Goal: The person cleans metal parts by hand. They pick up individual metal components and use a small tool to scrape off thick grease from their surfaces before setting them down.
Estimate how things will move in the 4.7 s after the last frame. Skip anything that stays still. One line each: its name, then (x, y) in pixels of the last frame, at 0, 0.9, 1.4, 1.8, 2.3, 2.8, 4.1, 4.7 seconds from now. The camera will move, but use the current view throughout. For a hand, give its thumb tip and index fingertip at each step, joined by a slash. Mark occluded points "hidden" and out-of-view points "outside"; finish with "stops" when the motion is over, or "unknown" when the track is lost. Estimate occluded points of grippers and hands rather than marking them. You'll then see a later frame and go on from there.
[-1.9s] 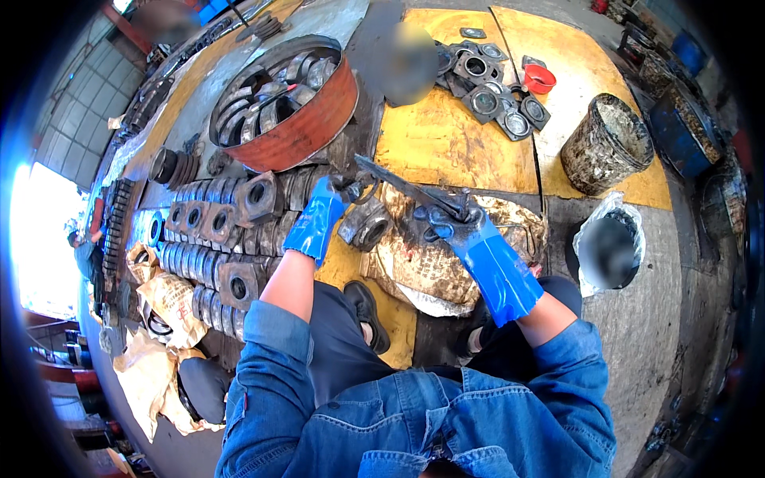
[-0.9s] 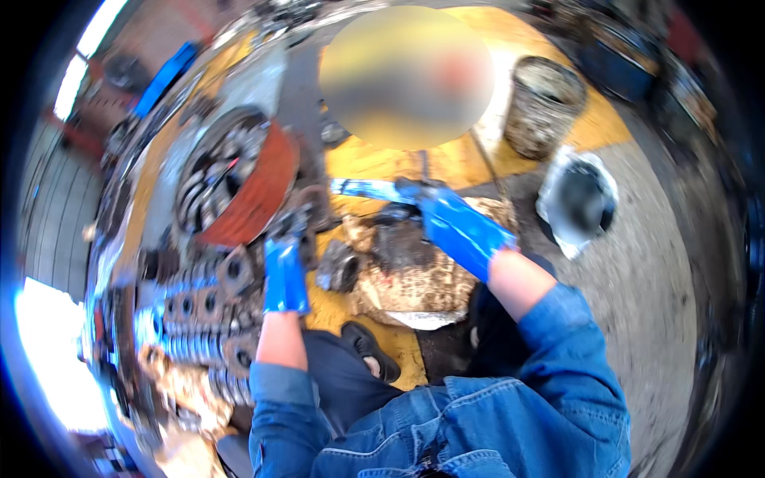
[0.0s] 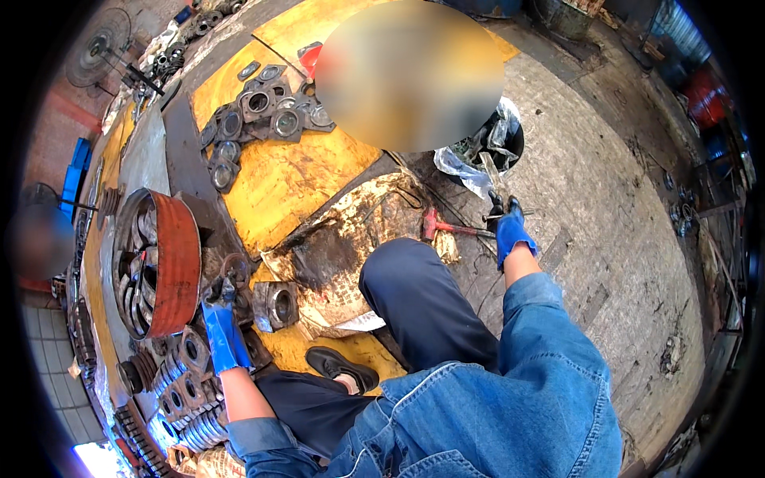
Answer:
flat metal scraper with cross handle: (494, 182) (315, 160) (259, 235) (259, 226) (254, 247) (251, 291) (261, 266) (262, 257)
thin metal ring: (234, 274) (215, 248) (219, 253) (232, 234) (231, 251) (242, 287) (244, 293) (218, 279)
left hand: (230, 281)/(228, 274) (203, 266)/(210, 252) (210, 271)/(221, 260) (222, 280)/(228, 270) (231, 274)/(225, 265) (233, 312)/(227, 299) (230, 321)/(228, 305) (214, 291)/(208, 280)
right hand: (516, 196)/(501, 199) (378, 138)/(365, 155) (289, 202)/(287, 220) (288, 201)/(286, 207) (270, 228)/(270, 231) (302, 293)/(273, 281) (291, 254)/(287, 251) (283, 239)/(280, 248)

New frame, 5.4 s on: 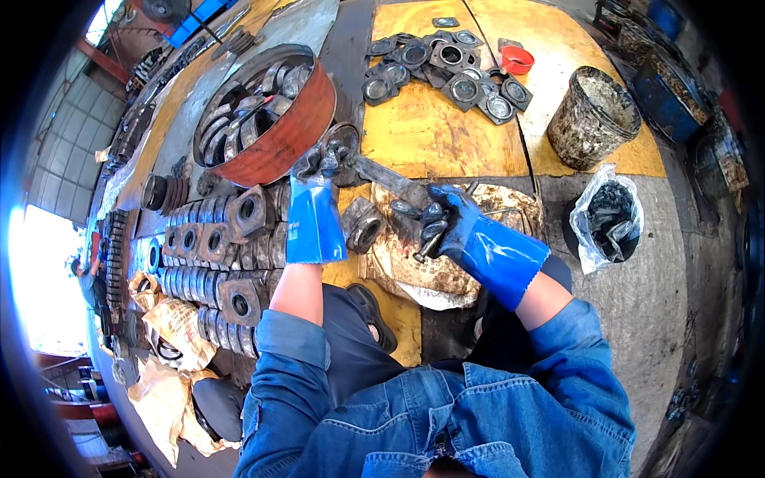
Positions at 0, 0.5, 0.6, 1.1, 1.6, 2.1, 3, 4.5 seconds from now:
flat metal scraper with cross handle: (394, 184) (411, 161) (455, 130) (619, 249) (588, 250) (423, 168) (419, 193) (419, 191)
thin metal ring: (342, 143) (335, 145) (330, 146) (361, 153) (358, 159) (358, 147) (383, 174) (359, 186)
left hand: (336, 155)/(334, 146) (325, 159)/(331, 144) (321, 158)/(327, 144) (341, 156)/(351, 150) (333, 170)/(345, 162) (347, 155)/(353, 151) (336, 214)/(338, 205) (344, 198)/(340, 192)
right hand: (431, 187)/(412, 194) (470, 170)/(469, 176) (517, 152)/(514, 158) (619, 252)/(614, 254) (585, 274)/(590, 272) (475, 182)/(463, 181) (451, 192)/(435, 195) (456, 203)/(447, 205)

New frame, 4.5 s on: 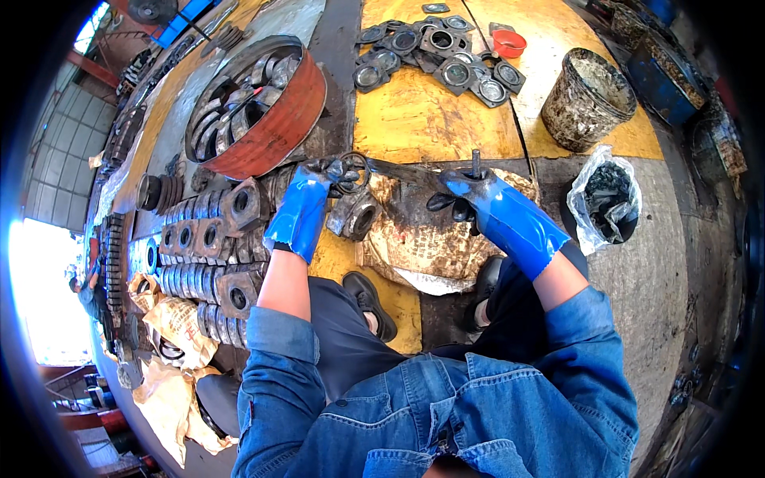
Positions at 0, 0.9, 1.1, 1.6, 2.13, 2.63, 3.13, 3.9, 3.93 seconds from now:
flat metal scraper with cross handle: (412, 173) (397, 171) (390, 167) (438, 121) (599, 234) (587, 211) (447, 162) (573, 156) (557, 142)
thin metal ring: (351, 171) (335, 136) (334, 131) (333, 135) (343, 140) (362, 147) (397, 134) (327, 147) (321, 149)
left hand: (337, 184)/(333, 178) (333, 144)/(330, 134) (329, 141)/(326, 133) (318, 142)/(329, 132) (326, 142)/(336, 140) (357, 145)/(357, 138) (390, 146)/(389, 129) (339, 146)/(338, 140) (334, 147)/(332, 140)
right hand: (451, 183)/(442, 186) (437, 169)/(420, 178) (430, 172)/(413, 178) (486, 140)/(487, 150) (589, 237)/(594, 236) (594, 231)/(590, 229) (482, 175)/(466, 181) (588, 144)/(577, 141) (576, 143)/(566, 142)

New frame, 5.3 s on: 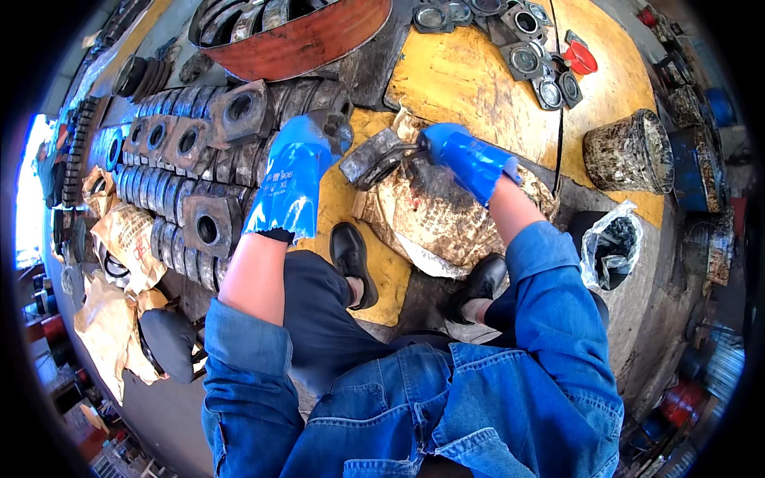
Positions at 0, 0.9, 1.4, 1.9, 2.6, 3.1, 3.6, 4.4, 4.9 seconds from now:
flat metal scraper with cross handle: (404, 149) (385, 150) (393, 158) (386, 146) (394, 144) (395, 145) (377, 154) (351, 172) hidden
left hand: (337, 141)/(332, 117) (333, 141)/(323, 123) (332, 142)/(320, 124) (333, 141)/(321, 125) (339, 140)/(327, 125) (339, 142)/(329, 122) (320, 137)/(315, 129) (304, 144)/(297, 136) (318, 138)/(305, 126)
right hand: (431, 154)/(429, 148) (416, 146)/(418, 141) (422, 161)/(421, 152) (418, 140)/(417, 132) (421, 136)/(420, 127) (424, 139)/(423, 132) (399, 159)/(398, 149) (371, 163)/(363, 154) (370, 170)/(365, 161)

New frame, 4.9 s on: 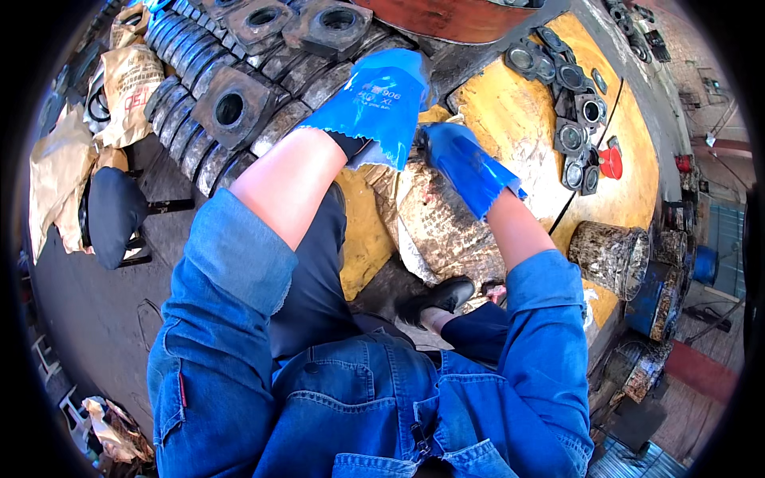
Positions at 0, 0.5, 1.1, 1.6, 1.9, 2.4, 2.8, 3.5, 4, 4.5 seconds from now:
flat metal scraper with cross handle: hidden hidden hidden hidden hidden (427, 153) (428, 150) (428, 142) (440, 150) (446, 151)
left hand: (424, 94)/(415, 77) (414, 85)/(404, 69) (419, 92)/(407, 75) (409, 93)/(405, 75) (415, 83)/(411, 66) (411, 92)/(408, 73) (406, 106)/(407, 87) (411, 101)/(408, 81) (411, 99)/(409, 83) (395, 131)/(402, 112)
right hand: (431, 150)/(429, 140) (436, 146)/(433, 139) (432, 159)/(429, 150) (418, 147)/(414, 139) (425, 146)/(423, 143) (450, 159)/(444, 149) (453, 151)/(450, 143) (448, 147)/(447, 140) (456, 149)/(454, 142) (463, 165)/(457, 157)

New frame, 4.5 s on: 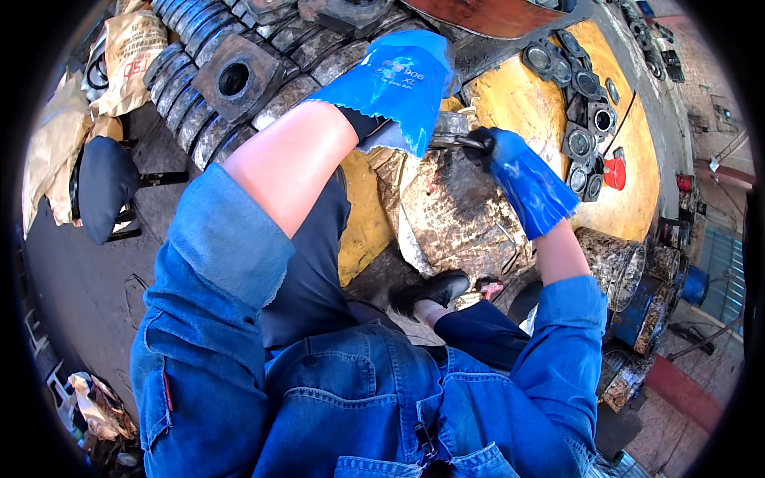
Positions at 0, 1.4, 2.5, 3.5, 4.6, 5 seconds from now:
flat metal scraper with cross handle: (459, 142) (416, 165) (443, 201) (449, 222) (430, 231) (401, 219)
square metal bearing housing: (449, 129) (449, 129) (423, 125) (451, 182) (402, 164) (393, 160)
left hand: (414, 117)/(424, 98) (439, 87)/(434, 66) (410, 116)/(417, 114) (440, 148)/(440, 147) (390, 130)/(396, 147) (378, 128)/(382, 146)
right hand: (475, 159)/(470, 150) (436, 184)/(436, 179) (445, 222)/(441, 227) (446, 225)/(440, 233) (431, 257)/(422, 246) (406, 254)/(399, 245)

